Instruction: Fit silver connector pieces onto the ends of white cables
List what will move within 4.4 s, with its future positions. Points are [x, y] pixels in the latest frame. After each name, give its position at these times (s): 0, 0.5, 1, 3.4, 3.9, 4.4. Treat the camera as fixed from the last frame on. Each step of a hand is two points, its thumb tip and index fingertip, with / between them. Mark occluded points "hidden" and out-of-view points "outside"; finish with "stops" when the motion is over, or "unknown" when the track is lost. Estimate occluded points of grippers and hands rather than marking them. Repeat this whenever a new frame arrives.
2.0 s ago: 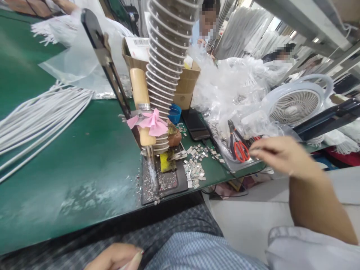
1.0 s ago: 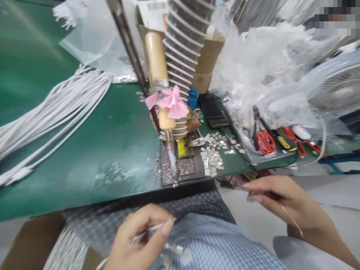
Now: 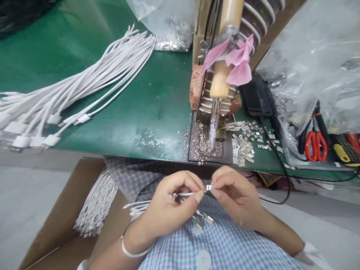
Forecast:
bunch of white cables: [183, 204] [184, 201] [186, 178] hidden [147, 202] [133, 218]
silver connector piece: [209, 187] [208, 188] [209, 166] hidden [173, 182] [160, 196]
thin solder wire: [241, 221] [224, 192] [211, 171] hidden hidden hidden
yellow pad with metal clip: [224, 129] [224, 129] [224, 129] [224, 129] [224, 129] [227, 136]
left hand: [203, 193]/[200, 200] [202, 190]/[196, 198] [205, 171]/[197, 174] unknown
right hand: [214, 191]/[213, 193] [225, 208]/[217, 191] [219, 177]/[219, 181] [209, 178]/[218, 182] [254, 136]/[250, 129] [241, 142]/[249, 137]

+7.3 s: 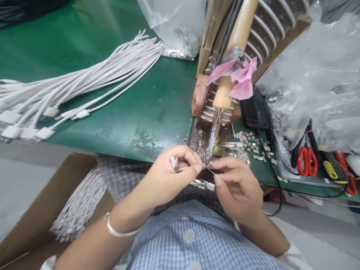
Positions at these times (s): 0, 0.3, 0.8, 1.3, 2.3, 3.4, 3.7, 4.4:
bunch of white cables: [186, 173] [186, 172] [185, 174] [185, 177] [186, 176] [186, 178] [187, 180] [188, 194]
silver connector piece: [208, 165] [209, 164] [209, 165] [208, 168] [209, 165] [209, 167] [210, 169] [208, 188]
thin solder wire: [211, 172] [212, 172] [211, 172] [210, 175] [211, 172] [210, 174] [211, 177] [212, 192]
left hand: [204, 168]/[198, 172] [205, 168]/[199, 174] [205, 169]/[198, 174] [202, 174]/[198, 176] [201, 174]/[198, 177] [203, 177]/[200, 179] [203, 177]/[199, 180] [205, 188]/[200, 198]
right hand: [217, 179]/[217, 182] [218, 179]/[218, 182] [217, 180]/[218, 182] [217, 182]/[217, 187] [216, 180]/[216, 182] [214, 180]/[213, 182] [216, 184]/[215, 186] [214, 191]/[210, 196]

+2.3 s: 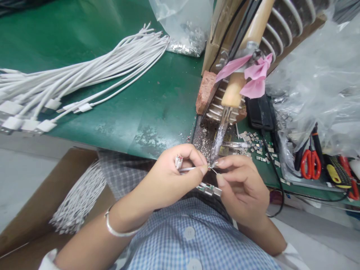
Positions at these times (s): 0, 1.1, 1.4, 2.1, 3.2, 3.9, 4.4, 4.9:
bunch of white cables: [190, 174] [190, 176] [190, 179] [191, 192] [190, 177] [189, 181] [190, 188] [190, 195]
silver connector piece: [214, 164] [214, 166] [214, 169] [211, 187] [215, 165] [214, 171] [215, 177] [215, 186]
thin solder wire: [215, 172] [214, 173] [214, 176] [214, 192] [214, 171] [212, 177] [215, 184] [217, 194]
left hand: [205, 173]/[202, 176] [207, 176]/[204, 177] [207, 176]/[203, 179] [208, 187]/[204, 197] [205, 169]/[205, 177] [204, 171]/[205, 182] [204, 180]/[206, 190] [206, 188]/[205, 196]
right hand: [220, 179]/[220, 182] [218, 179]/[217, 182] [219, 183]/[220, 185] [218, 191]/[212, 195] [218, 176]/[218, 182] [218, 183]/[216, 189] [220, 189]/[219, 196] [222, 198]/[223, 205]

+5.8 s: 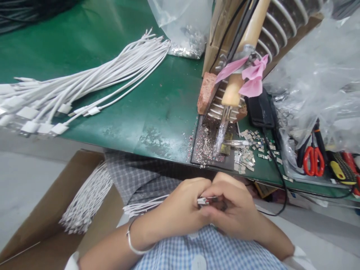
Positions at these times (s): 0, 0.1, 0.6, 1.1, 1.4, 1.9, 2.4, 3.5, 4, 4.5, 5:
bunch of white cables: [201, 202] [203, 202] [201, 208] [202, 206] [200, 203] [202, 209] [201, 208] [200, 213] [194, 211] [189, 210] [183, 213]
thin solder wire: hidden hidden hidden hidden hidden [233, 198] [235, 197] [241, 180] hidden hidden hidden
red-handled scissors: [313, 158] [313, 158] [313, 158] [313, 158] [313, 158] [313, 158] [313, 158] [313, 158] [313, 158] [330, 189] [213, 200]
left hand: [217, 209]/[209, 208] [212, 209]/[208, 208] [213, 199]/[203, 200] [210, 191]/[208, 200] [208, 189]/[209, 194] [213, 205]/[214, 209] [211, 197]/[212, 203] [210, 195]/[208, 203] unknown
right hand: [204, 209]/[203, 200] [205, 203]/[203, 202] [212, 197]/[215, 200] [219, 192]/[222, 198] [218, 189]/[219, 197] [218, 199]/[226, 208] [217, 199]/[221, 195] [282, 198]/[266, 196] [334, 155]/[329, 157] [299, 178]/[305, 175] [214, 194]/[217, 206]

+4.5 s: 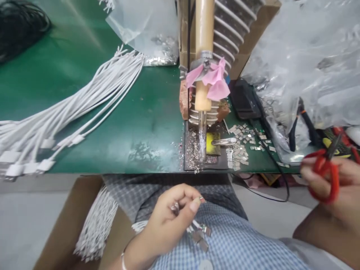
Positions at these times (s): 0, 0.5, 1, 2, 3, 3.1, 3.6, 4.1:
bunch of white cables: [188, 221] [183, 225] [183, 224] [183, 218] [184, 216] [185, 217] [183, 214] [186, 216]
red-handled scissors: [325, 171] [215, 203] [213, 204] [210, 204] [209, 202] [207, 206] [210, 205] [210, 203]
left hand: [200, 202]/[203, 208] [191, 207]/[195, 209] [193, 204]/[196, 207] [194, 198]/[194, 202] [196, 199]/[196, 202] [197, 199]/[196, 204] [194, 192]/[194, 200] [195, 192]/[195, 201]
right hand: [294, 165]/[299, 161] [214, 197]/[219, 209] [213, 198]/[217, 211] [202, 202]/[215, 208] [206, 196]/[212, 207] [198, 203]/[211, 211] [201, 207]/[215, 209] [202, 202]/[214, 207]

